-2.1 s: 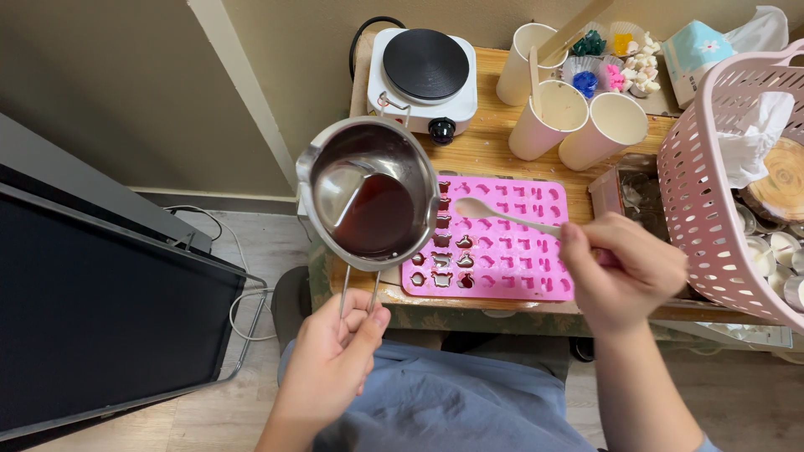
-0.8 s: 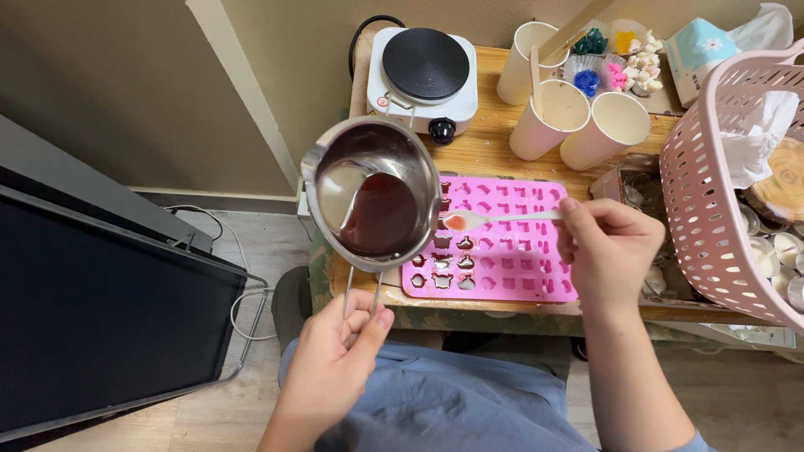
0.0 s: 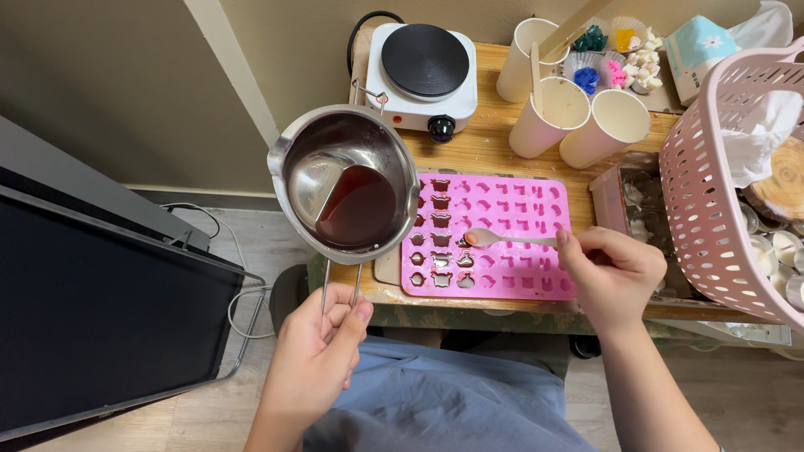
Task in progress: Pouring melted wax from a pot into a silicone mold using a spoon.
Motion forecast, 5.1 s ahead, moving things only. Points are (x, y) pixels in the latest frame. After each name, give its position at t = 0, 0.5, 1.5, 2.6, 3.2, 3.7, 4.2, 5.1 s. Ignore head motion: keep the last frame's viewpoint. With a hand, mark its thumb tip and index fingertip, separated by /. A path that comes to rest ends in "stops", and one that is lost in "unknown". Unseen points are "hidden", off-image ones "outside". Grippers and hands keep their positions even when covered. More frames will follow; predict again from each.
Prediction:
stainless steel melting pot: (347, 183) (348, 184) (396, 197) (381, 188) (356, 183) (356, 186) (354, 185) (364, 187)
small white plastic spoon: (515, 239) (517, 238) (454, 213) (491, 206) (511, 218) (512, 220) (509, 221) (518, 215)
left hand: (366, 306)/(366, 314) (366, 306)/(368, 314) (400, 316)/(397, 320) (389, 309)/(388, 316) (371, 304)/(373, 311) stops
right hand: (563, 231)/(568, 247) (567, 232)/(571, 249) (493, 210)/(493, 220) (553, 191)/(545, 211) (565, 208)/(559, 223) (564, 211)/(561, 223) (549, 216)/(556, 226) (563, 217)/(570, 230)

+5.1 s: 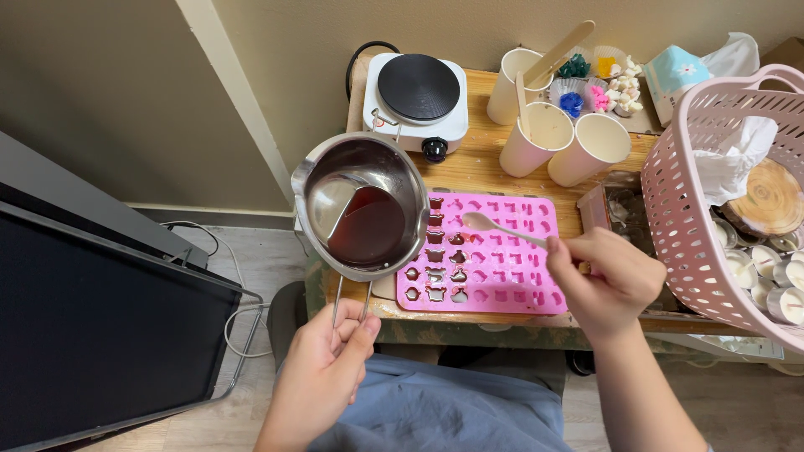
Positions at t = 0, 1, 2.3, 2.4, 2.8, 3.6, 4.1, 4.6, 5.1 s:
stainless steel melting pot: (363, 206) (390, 212) (353, 206) (349, 205) (350, 206) (352, 207) (371, 207) (389, 211) (389, 211)
small white plastic spoon: (510, 232) (439, 230) (494, 231) (495, 234) (499, 238) (502, 234) (475, 218) (440, 229) (430, 230)
left hand: (374, 321)/(376, 328) (393, 324)/(391, 329) (364, 320)/(366, 329) (363, 319)/(363, 328) (363, 319)/(365, 328) (363, 320)/(365, 327) (379, 319)/(378, 329) (393, 325)/(392, 334) (393, 326)/(392, 333)
right hand: (552, 234)/(559, 246) (477, 226)/(480, 235) (549, 219)/(545, 234) (547, 224)/(545, 235) (543, 233)/(543, 243) (549, 229)/(550, 241) (529, 218)/(528, 228) (474, 221)/(477, 231) (478, 211)/(480, 235)

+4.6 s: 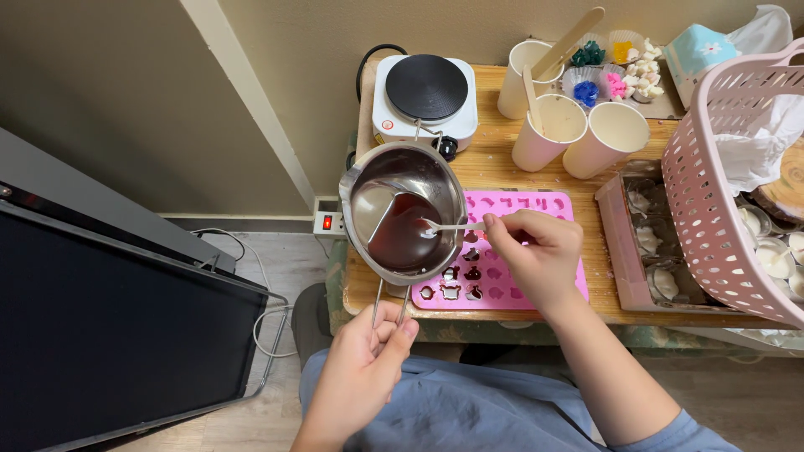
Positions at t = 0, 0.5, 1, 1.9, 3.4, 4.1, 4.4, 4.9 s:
stainless steel melting pot: (404, 212) (404, 212) (393, 212) (369, 208) (364, 210) (398, 215) stops
small white plastic spoon: (456, 227) (445, 229) (463, 221) (509, 214) (506, 222) (460, 231) (454, 233) (474, 224)
left hand: (412, 324)/(412, 333) (413, 325)/(412, 332) (402, 323)/(403, 330) (385, 319)/(387, 328) (380, 321)/(383, 330) (408, 326)/(407, 333) (411, 329)/(410, 336) (402, 330)/(404, 336)
right hand: (489, 219)/(493, 228) (493, 208)/(496, 232) (515, 200)/(511, 218) (559, 200)/(555, 217) (537, 226)/(547, 234) (496, 231)/(500, 238) (498, 221)/(496, 233) (531, 206)/(526, 225)

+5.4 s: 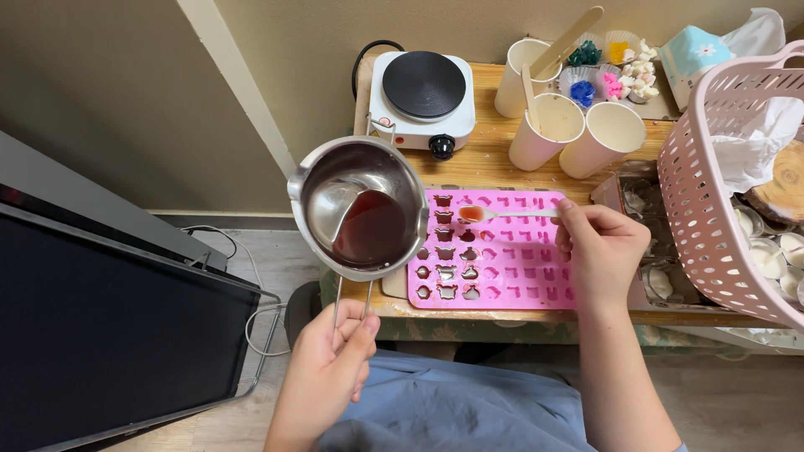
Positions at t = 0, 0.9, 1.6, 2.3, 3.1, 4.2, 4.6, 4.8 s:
stainless steel melting pot: (359, 207) (360, 205) (400, 210) (407, 207) (364, 202) (365, 201) (369, 201) (375, 203)
small white plastic spoon: (509, 213) (514, 214) (465, 216) (457, 218) (507, 198) (506, 199) (507, 199) (521, 194)
left hand: (374, 318)/(377, 327) (374, 317)/(377, 324) (407, 320)/(408, 328) (414, 318)/(414, 325) (377, 314)/(379, 323) (376, 314)/(379, 323) (380, 314)/(382, 323) (386, 316)/(389, 323)
right hand: (564, 202)/(559, 220) (565, 204)/(562, 220) (507, 210)/(506, 220) (509, 198)/(506, 217) (562, 183)/(557, 200) (539, 198)/(547, 211) (541, 202)/(548, 211) (570, 194)/(573, 210)

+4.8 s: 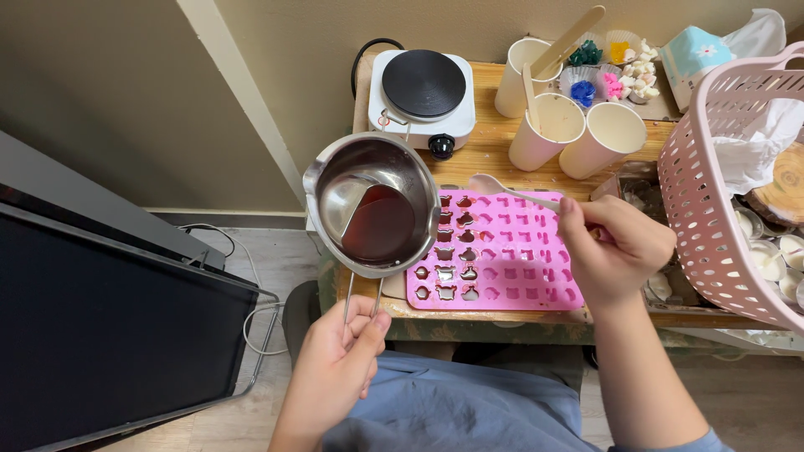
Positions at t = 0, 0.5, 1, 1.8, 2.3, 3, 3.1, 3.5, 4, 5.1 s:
stainless steel melting pot: (373, 203) (399, 209) (394, 209) (363, 205) (358, 205) (376, 210) (386, 214) (411, 229) (414, 237) (384, 226)
small white plastic spoon: (519, 195) (456, 224) (471, 216) (507, 200) (508, 200) (533, 216) (526, 228) (487, 251) (470, 262) (517, 255)
left hand: (384, 316)/(388, 323) (406, 321)/(407, 328) (400, 321)/(402, 330) (375, 317)/(378, 326) (373, 318)/(375, 327) (382, 328)/(384, 332) (391, 331)/(393, 337) (414, 347)/(412, 353) (417, 361)/(411, 367) (390, 350)/(392, 348)
right hand: (568, 195)/(571, 211) (498, 220)/(501, 231) (527, 200)/(522, 220) (554, 193)/(550, 202) (555, 194)/(553, 206) (597, 216)/(590, 234) (595, 232)/(586, 246) (544, 253)/(541, 267) (518, 259)/(515, 270) (585, 247)/(577, 263)

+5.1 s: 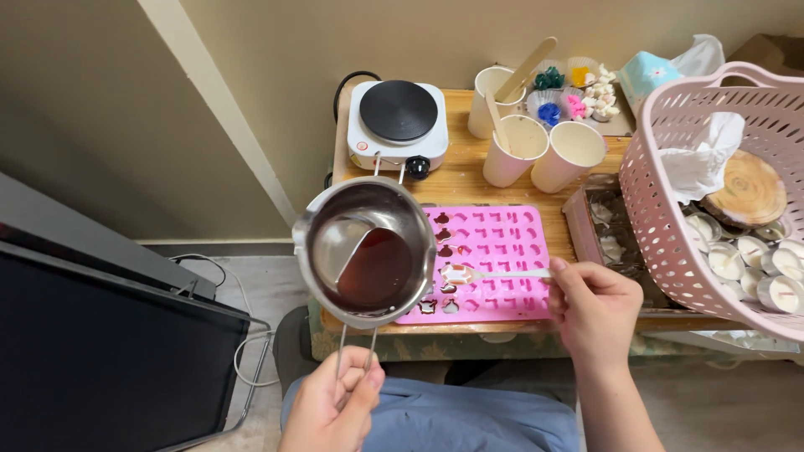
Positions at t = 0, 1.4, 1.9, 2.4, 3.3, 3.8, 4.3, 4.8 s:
stainless steel melting pot: (367, 251) (340, 243) (342, 244) (351, 246) (395, 255) (377, 250) (363, 246) (364, 246)
small white plastic spoon: (496, 274) (516, 310) (508, 316) (519, 305) (446, 281) (485, 277) (517, 307) (519, 313)
left hand: (377, 374)/(378, 372) (360, 364)/(364, 360) (360, 363)/(365, 362) (364, 369)/(369, 371) (398, 377)/(397, 377) (385, 371)/(387, 374) (375, 367)/(379, 365) (375, 367)/(377, 371)
right hand: (558, 263)/(552, 279) (565, 311)/(574, 324) (546, 326)/(557, 331) (570, 316)/(582, 324) (490, 277)/(495, 287) (550, 265)/(545, 283) (576, 303)/(572, 315) (569, 315)/(575, 330)

